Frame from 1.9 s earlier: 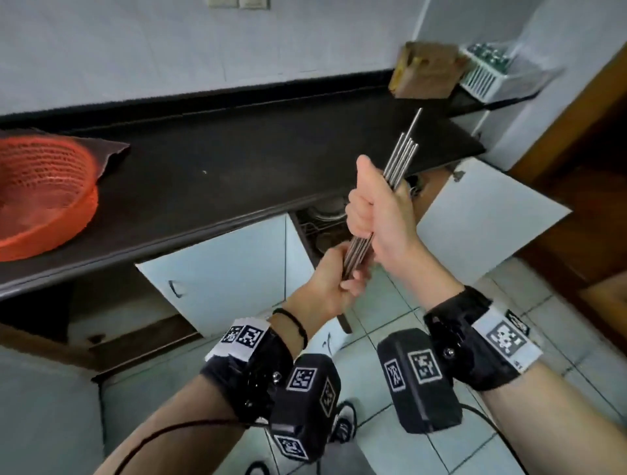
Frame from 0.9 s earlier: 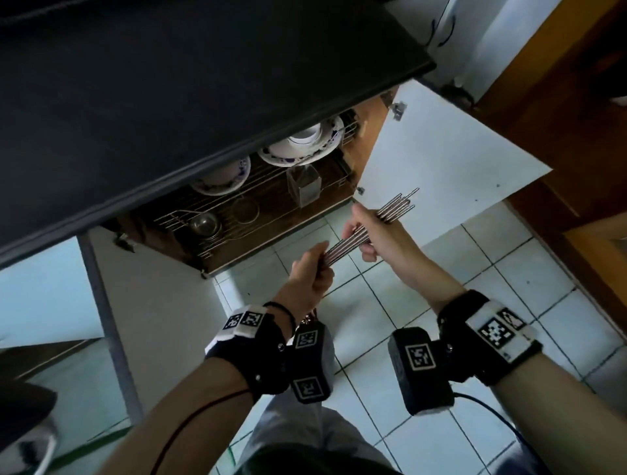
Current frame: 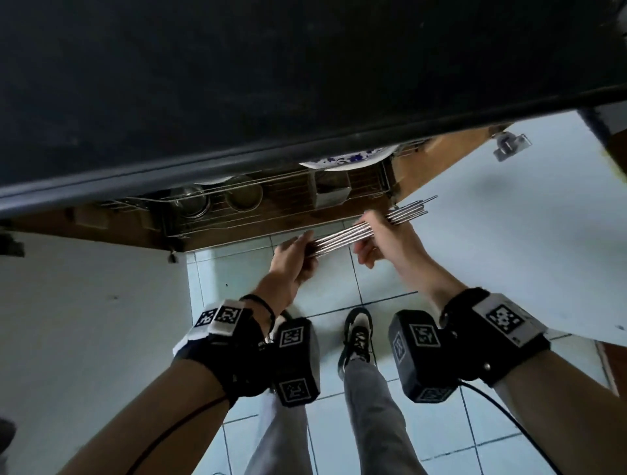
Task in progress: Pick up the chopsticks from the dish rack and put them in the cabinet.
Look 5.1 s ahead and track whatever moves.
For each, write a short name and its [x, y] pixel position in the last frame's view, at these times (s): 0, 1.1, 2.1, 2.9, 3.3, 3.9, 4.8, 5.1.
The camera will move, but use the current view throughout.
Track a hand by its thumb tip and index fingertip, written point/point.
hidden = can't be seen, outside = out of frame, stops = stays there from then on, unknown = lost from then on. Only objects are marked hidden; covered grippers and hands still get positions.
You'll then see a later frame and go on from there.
bundle of metal chopsticks: [366, 229] [345, 186] hidden hidden hidden hidden hidden hidden
white cabinet door: [93, 328] [93, 328] [93, 328] [93, 328] [92, 336] [138, 295] [167, 230] [156, 224]
left hand: [312, 234]/[313, 244] [293, 205]/[303, 200] [276, 233]/[286, 227] outside outside [97, 456]/[68, 375] [192, 226]/[156, 196] [206, 218]/[165, 190]
right hand: [361, 218]/[354, 234] [334, 186]/[340, 179] [332, 213]/[329, 200] outside outside [83, 390]/[114, 370] [299, 246]/[279, 229] [328, 245]/[316, 244]

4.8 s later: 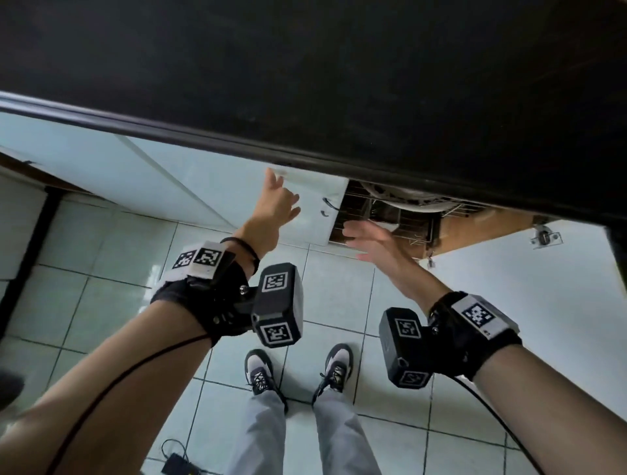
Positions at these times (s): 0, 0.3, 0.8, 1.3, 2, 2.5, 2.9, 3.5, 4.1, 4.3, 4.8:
white cabinet door: [250, 198] [244, 190] [270, 198] [270, 198] [270, 198] [270, 198] [250, 192] stops
white cabinet door: [549, 299] [549, 299] [549, 299] [552, 333] [478, 295] [454, 246] [440, 228] [438, 227] stops
left hand: [288, 198]/[271, 170] [298, 197]/[278, 168] [435, 238]/[444, 238] outside/[594, 328] [485, 355]/[486, 319] [353, 219]/[360, 225] [330, 227]/[338, 205] [332, 216]/[335, 221] [313, 203]/[303, 198] [308, 183]/[303, 189] [306, 185]/[317, 185]
right hand: [352, 242]/[342, 225] [372, 250]/[363, 247] [499, 263]/[484, 257] outside [493, 306]/[484, 310] [407, 233]/[395, 241] [396, 229]/[394, 228] [382, 212]/[375, 238] [382, 215]/[396, 207] [383, 202]/[398, 201] [386, 203]/[384, 201]

